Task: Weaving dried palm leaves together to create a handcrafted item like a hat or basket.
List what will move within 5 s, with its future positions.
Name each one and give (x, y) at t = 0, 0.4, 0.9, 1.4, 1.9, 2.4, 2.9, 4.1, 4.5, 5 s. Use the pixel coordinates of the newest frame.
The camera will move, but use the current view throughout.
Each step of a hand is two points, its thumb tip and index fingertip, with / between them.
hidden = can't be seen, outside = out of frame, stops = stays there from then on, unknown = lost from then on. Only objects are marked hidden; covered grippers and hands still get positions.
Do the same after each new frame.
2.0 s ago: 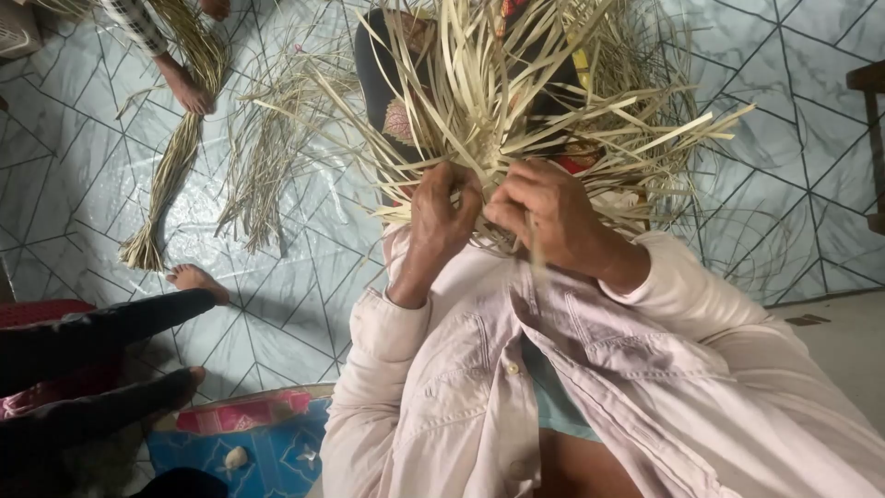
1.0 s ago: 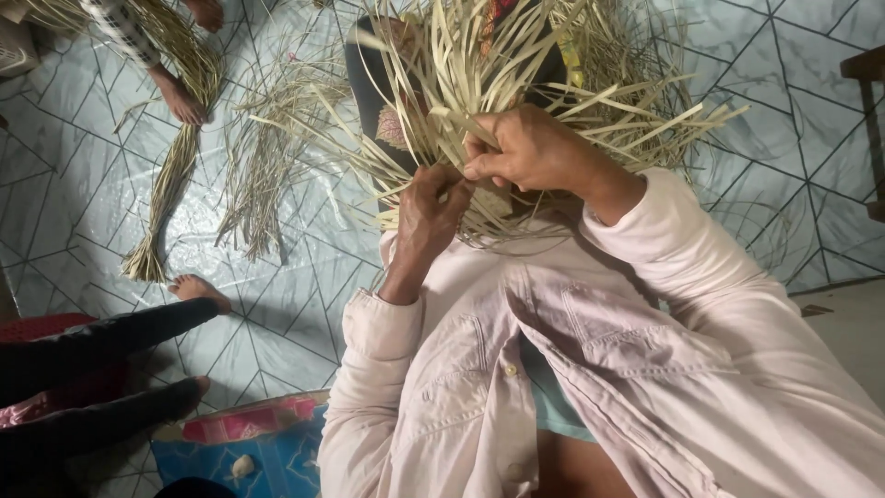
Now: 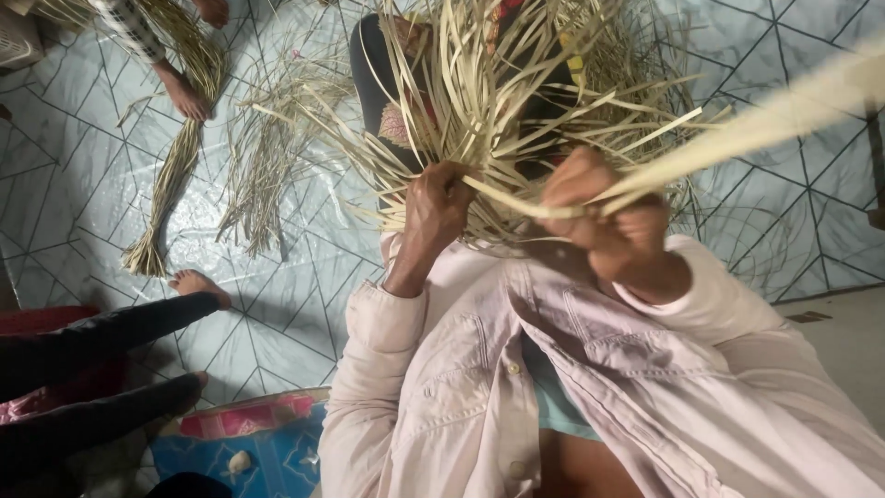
left hand: (469, 186)/(479, 185) (467, 184)/(472, 191) (471, 183)/(473, 199) (486, 179)/(472, 186) (465, 161)/(472, 157) (479, 169)/(459, 185) (478, 165)/(459, 170) (461, 191)/(460, 176) stops
right hand: (556, 217)/(548, 214) (497, 208)/(526, 212) (497, 182)/(513, 174) (451, 132)/(496, 144) (500, 171)/(504, 137) (552, 115)/(602, 39) (798, 168)/(823, 158) (486, 191)/(491, 160) (487, 172)/(506, 179) (486, 160)/(499, 177)

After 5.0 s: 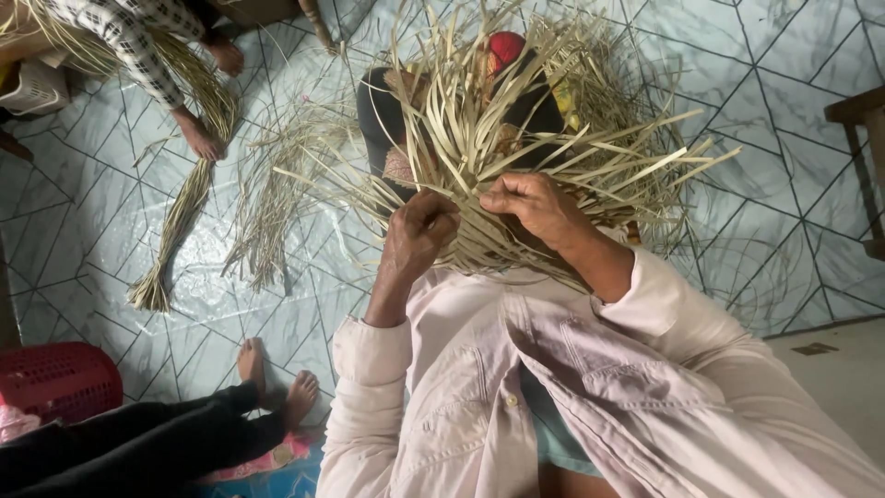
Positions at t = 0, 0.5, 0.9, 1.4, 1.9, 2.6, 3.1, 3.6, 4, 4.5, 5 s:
partly woven palm leaf piece: (474, 191) (473, 187) (479, 177) (480, 201) (480, 199) (477, 202) (471, 204) (474, 192) (467, 182) (455, 186) (458, 193)
left hand: (454, 221)/(458, 215) (465, 217)/(466, 210) (474, 217)/(472, 213) (472, 232)/(471, 223) (473, 226)/(470, 216) (471, 234)/(469, 224) (415, 235)/(430, 254) (421, 197)/(400, 196) (462, 226)/(451, 212) (448, 220)/(445, 229) (475, 217)/(461, 222)
right hand: (482, 195)/(496, 211) (474, 206)/(490, 212) (481, 216)/(504, 217) (483, 235)/(511, 234) (484, 235)/(511, 232) (481, 235)/(505, 232) (472, 242)/(491, 237) (480, 233)/(493, 227) (483, 218)/(507, 239) (468, 239)/(486, 248) (470, 210)/(469, 207)

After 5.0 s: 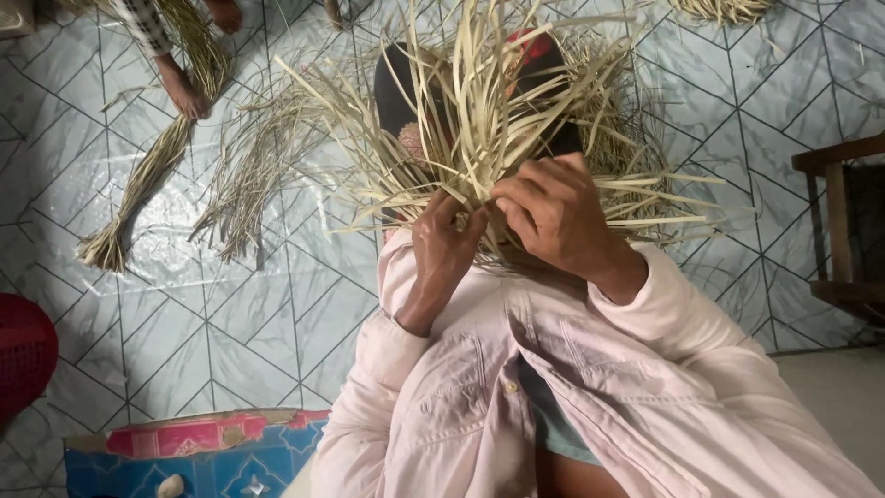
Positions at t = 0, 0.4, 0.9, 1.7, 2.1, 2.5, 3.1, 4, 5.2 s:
partly woven palm leaf piece: (481, 183) (488, 181) (486, 178) (497, 176) (498, 176) (497, 177) (485, 177) (472, 184) (471, 173)
left hand: (491, 210)/(475, 214) (492, 214)/(482, 221) (501, 204)/(479, 211) (507, 205)/(494, 208) (510, 197)/(491, 203) (473, 230)/(450, 223) (478, 204)/(464, 198) (450, 212)/(451, 205) (451, 200)/(448, 197)
right hand: (497, 199)/(495, 196) (508, 194)/(506, 194) (504, 193)/(495, 183) (525, 215)/(523, 217) (497, 344)/(484, 346) (519, 191)/(502, 180) (502, 187)/(498, 171) (490, 204)/(491, 192) (471, 219)/(469, 220)

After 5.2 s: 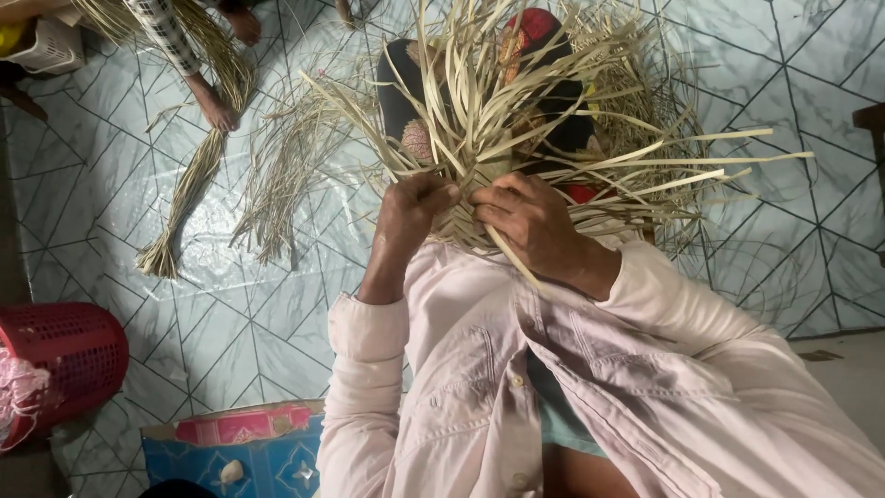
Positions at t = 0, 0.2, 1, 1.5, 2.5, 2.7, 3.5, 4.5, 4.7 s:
partly woven palm leaf piece: (476, 169) (475, 170) (486, 179) (484, 179) (491, 179) (485, 180) (489, 178) stops
left hand: (458, 197)/(456, 194) (455, 197)/(453, 191) (472, 203)/(469, 202) (476, 210)/(471, 212) (482, 191)/(479, 193) (478, 194)/(478, 191) (487, 183)/(474, 192) (482, 186)/(477, 195) (480, 183)/(477, 184)
right hand: (478, 215)/(476, 216) (478, 218)/(474, 219) (492, 218)/(508, 227) (484, 192)/(485, 188) (500, 228)/(497, 232) (523, 226)/(528, 213) (505, 190)/(524, 210) (528, 209)/(538, 214) (582, 156)/(581, 120)

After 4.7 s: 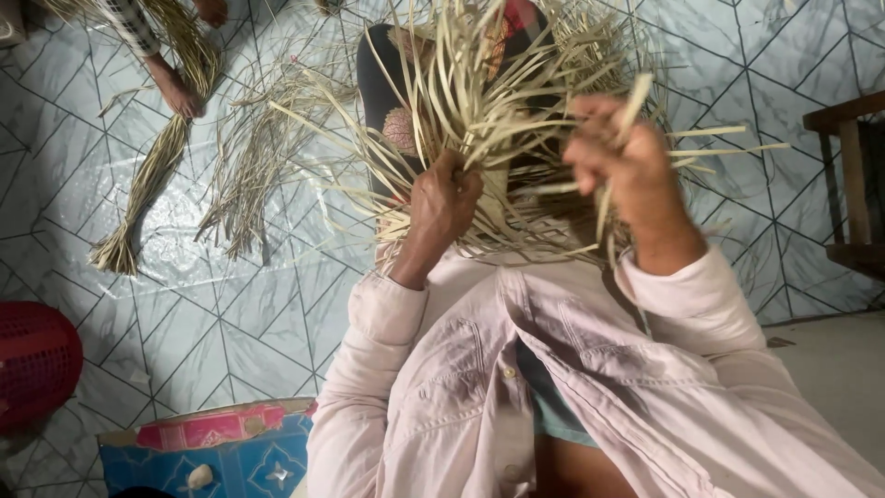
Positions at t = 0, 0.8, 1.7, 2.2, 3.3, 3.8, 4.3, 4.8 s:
left hand: (472, 174)/(468, 174) (388, 108)/(397, 110) (462, 196)/(472, 184) (465, 195)/(470, 183) (464, 189)/(461, 180) (465, 190)/(463, 178) (467, 187)/(463, 182) (467, 187)/(462, 190)
right hand: (576, 146)/(575, 110) (490, 204)/(507, 209) (497, 196)/(504, 186) (481, 185)/(479, 173) (492, 189)/(498, 175) (487, 163)/(491, 159) (475, 204)/(477, 201) (493, 192)/(503, 185)

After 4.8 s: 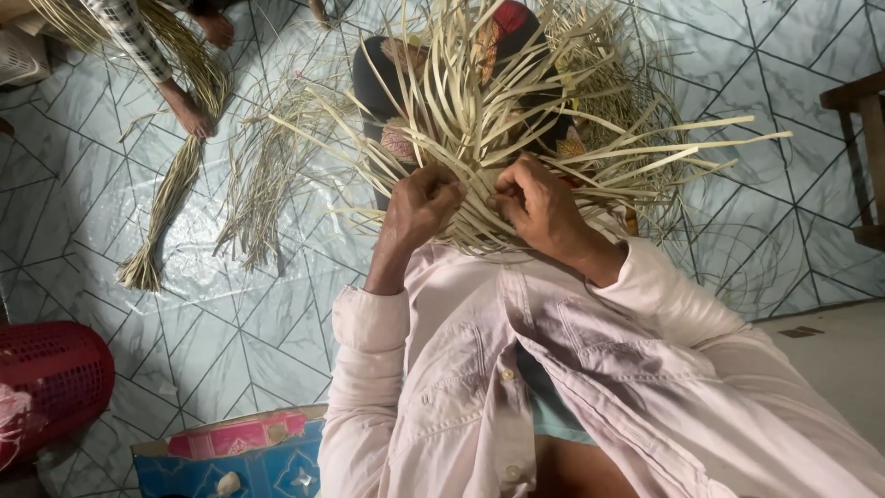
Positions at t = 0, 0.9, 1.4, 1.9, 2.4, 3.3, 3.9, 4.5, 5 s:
left hand: (464, 192)/(460, 195) (476, 203)/(466, 204) (459, 200)/(443, 198) (452, 207)/(450, 197) (447, 205)/(448, 196) (449, 210)/(452, 199) (442, 219)/(445, 220) (465, 216)/(457, 222) (451, 226)/(447, 220)
right hand: (490, 196)/(500, 188) (442, 271)/(439, 267) (479, 213)/(475, 206) (451, 179)/(458, 184) (455, 206)/(476, 202) (443, 174)/(450, 176) (419, 186)/(411, 185) (422, 178)/(412, 184) (417, 186)/(403, 183)

